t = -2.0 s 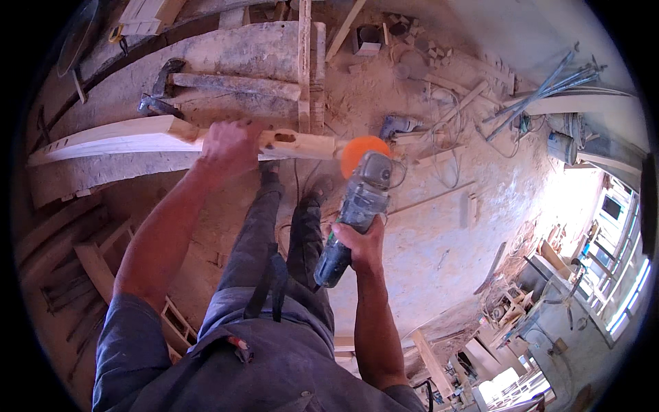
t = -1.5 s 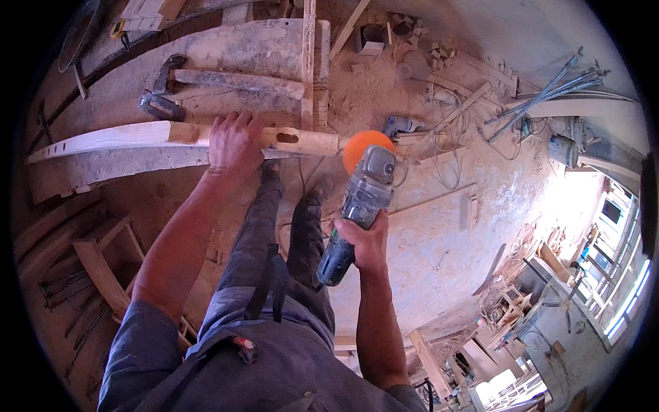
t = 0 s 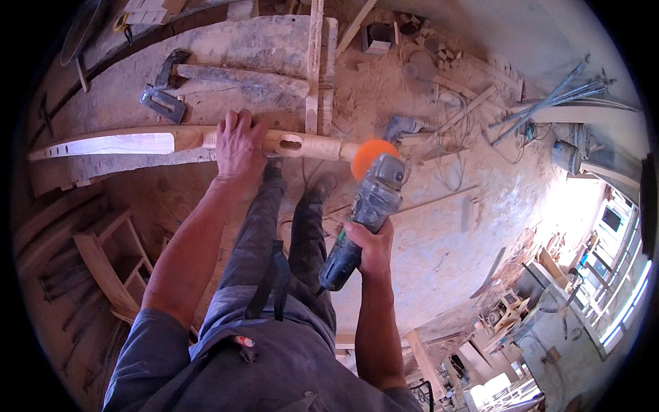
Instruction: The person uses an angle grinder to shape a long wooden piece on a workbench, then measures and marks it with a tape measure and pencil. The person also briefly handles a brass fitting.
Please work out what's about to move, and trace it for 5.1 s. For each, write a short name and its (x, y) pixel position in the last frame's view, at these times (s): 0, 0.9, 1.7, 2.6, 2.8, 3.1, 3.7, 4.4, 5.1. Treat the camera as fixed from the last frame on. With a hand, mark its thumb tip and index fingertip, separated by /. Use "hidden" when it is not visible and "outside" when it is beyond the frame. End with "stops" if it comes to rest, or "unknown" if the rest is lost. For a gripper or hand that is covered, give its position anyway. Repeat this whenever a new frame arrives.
long shaped wooden piece: (196, 138) (194, 145) (194, 148) (196, 152) (198, 151) (195, 152) stops
left hand: (255, 146)/(261, 129) (261, 153)/(265, 132) (259, 157)/(264, 133) (261, 160)/(266, 135) (261, 160)/(265, 134) (261, 161)/(264, 135) (260, 162)/(264, 140) stops
right hand: (347, 222)/(356, 206) (351, 224)/(358, 207) (351, 222)/(356, 212) (362, 219)/(365, 208) (355, 223)/(357, 213) (357, 225)/(358, 216) (361, 223)/(362, 209) (359, 218)/(358, 208) (365, 218)/(362, 207)

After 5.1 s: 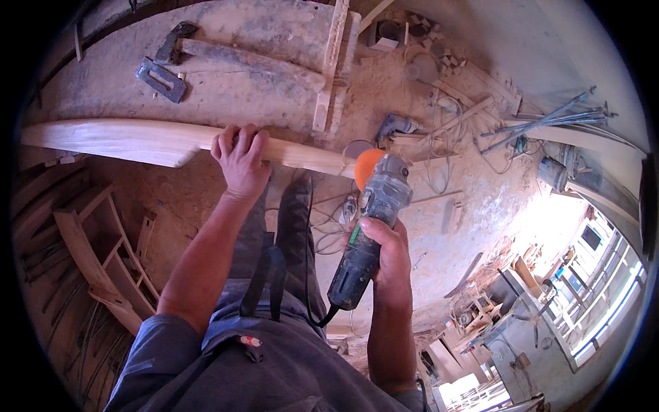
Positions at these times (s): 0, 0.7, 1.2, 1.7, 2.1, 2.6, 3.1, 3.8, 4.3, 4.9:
angle grinder with orange disc: (374, 222) (373, 217) (384, 213) (376, 222) (371, 224) (365, 220) (364, 219) (363, 209) (364, 213) (367, 219)
long shaped wooden piece: (192, 141) (190, 144) (191, 142) (190, 140) (188, 134) (185, 130) (188, 120) (191, 118) (197, 111) (196, 109)
left hand: (257, 156)/(264, 133) (261, 159)/(265, 136) (261, 157)/(266, 136) (258, 153)/(265, 134) (258, 147)/(267, 129) (259, 146)/(271, 122) (251, 141)/(270, 115) (271, 148)/(278, 115) stops
right hand: (366, 222)/(361, 209) (369, 210)/(360, 200) (379, 200)/(368, 199) (368, 223)/(363, 209) (357, 229)/(359, 218) (349, 228)/(354, 211) (346, 231)/(352, 213) (346, 222)/(350, 204) (346, 224)/(354, 206) (350, 229)/(356, 210)

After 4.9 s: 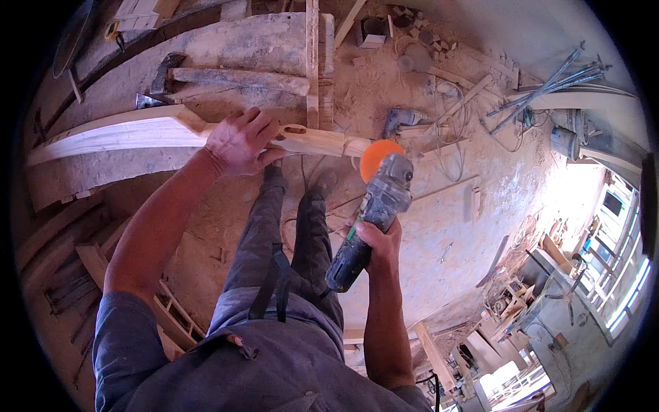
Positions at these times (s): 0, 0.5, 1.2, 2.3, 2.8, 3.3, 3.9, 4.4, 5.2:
angle grinder with orange disc: (375, 211) (365, 211) (377, 232) (370, 216) (367, 218) (368, 208) (367, 203) (376, 201) (384, 232)
left hand: (276, 154)/(277, 126) (275, 152)/(270, 129) (271, 149)/(273, 118) (252, 150)/(254, 137) (256, 150)/(260, 137) (254, 149)/(261, 137) (251, 152)/(258, 141) (256, 157)/(262, 138) (242, 168)/(250, 153)
right hand: (359, 223)/(364, 204) (342, 229)/(352, 209) (355, 248)/(362, 226) (347, 233)/(353, 215) (345, 233)/(352, 215) (348, 221)/(357, 204) (346, 210)/(356, 192) (356, 203)/(367, 186) (368, 242)/(371, 227)

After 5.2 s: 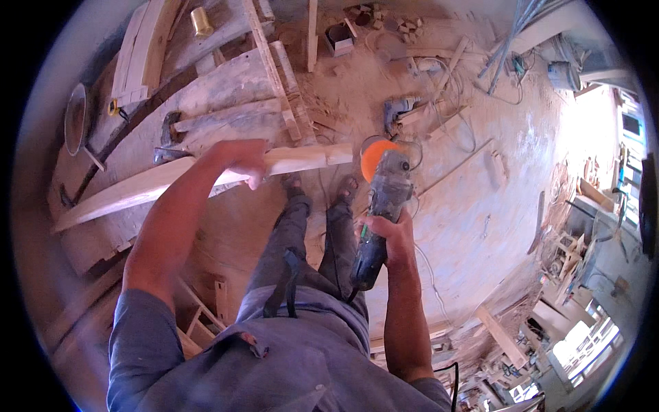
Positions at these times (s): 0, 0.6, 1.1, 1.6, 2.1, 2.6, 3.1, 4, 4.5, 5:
angle grinder with orange disc: (383, 208) (378, 217) (353, 210) (355, 209) (357, 205) (360, 200) (355, 200) (354, 197) (369, 194) (365, 193)
left hand: (249, 188)/(254, 175) (259, 182)/(251, 169) (256, 180)/(255, 171) (260, 182)/(259, 172) (264, 181)/(259, 172) (257, 179)/(255, 169) (250, 178)/(251, 172) stops
right hand: (368, 220)/(372, 207) (355, 237)/(362, 221) (334, 231)/(344, 212) (335, 221)/(346, 203) (339, 208)/(347, 195) (341, 217)/(349, 199) (337, 221)/(343, 205) (334, 215)/(341, 199) (350, 202)/(359, 188) (344, 202)/(353, 186)

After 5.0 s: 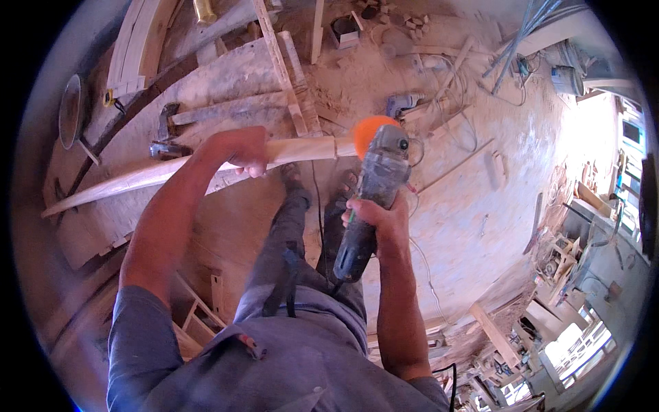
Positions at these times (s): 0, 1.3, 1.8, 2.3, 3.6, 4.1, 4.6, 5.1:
angle grinder with orange disc: (375, 195) (362, 192) (365, 184) (366, 177) (363, 197) (363, 199) (375, 203) (375, 205)
long shaped wooden piece: (196, 166) (199, 162) (194, 162) (193, 163) (208, 160) (205, 162) (200, 169) (197, 173)
left hand: (253, 175)/(254, 166) (260, 155)/(261, 143) (265, 157)/(265, 144) (266, 158)/(267, 147) (254, 153)/(259, 141) (259, 156)/(262, 142) (262, 154)/(264, 144) (265, 158)/(267, 145)
right hand: (353, 204)/(362, 186) (345, 211)/(349, 196) (346, 195)/(354, 180) (346, 183)/(354, 170) (344, 215)/(352, 197) (346, 211)/(354, 196) (358, 211)/(362, 196) (356, 210)/(360, 194)

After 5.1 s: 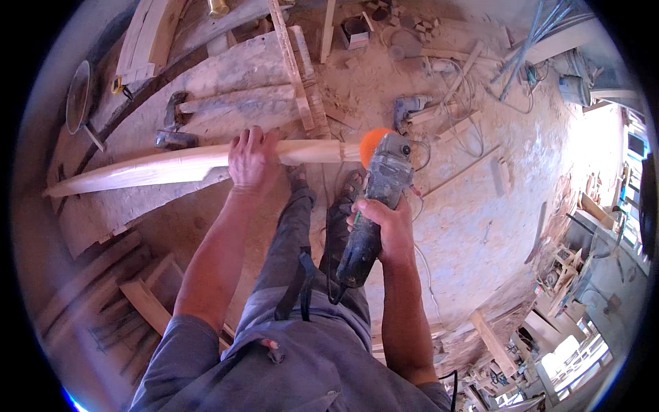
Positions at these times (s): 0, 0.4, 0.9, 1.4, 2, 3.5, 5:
angle grinder with orange disc: (379, 201) (375, 205) (394, 199) (397, 233) (383, 209) (374, 187) (386, 187)
long shaped wooden piece: (201, 162) (198, 167) (206, 166) (203, 155) (203, 152) (199, 153) (205, 143)
left hand: (270, 151)/(273, 138) (270, 157)/(274, 136) (269, 163)/(270, 152) (255, 149)/(265, 131) (262, 148)/(265, 133) (273, 151)/(276, 138) (268, 139)/(269, 135)
right hand: (360, 206)/(364, 190) (358, 203)/(362, 193) (383, 189)/(384, 184) (388, 233)/(387, 225) (367, 228)/(374, 210) (361, 190)/(364, 179) (369, 193)/(375, 181)

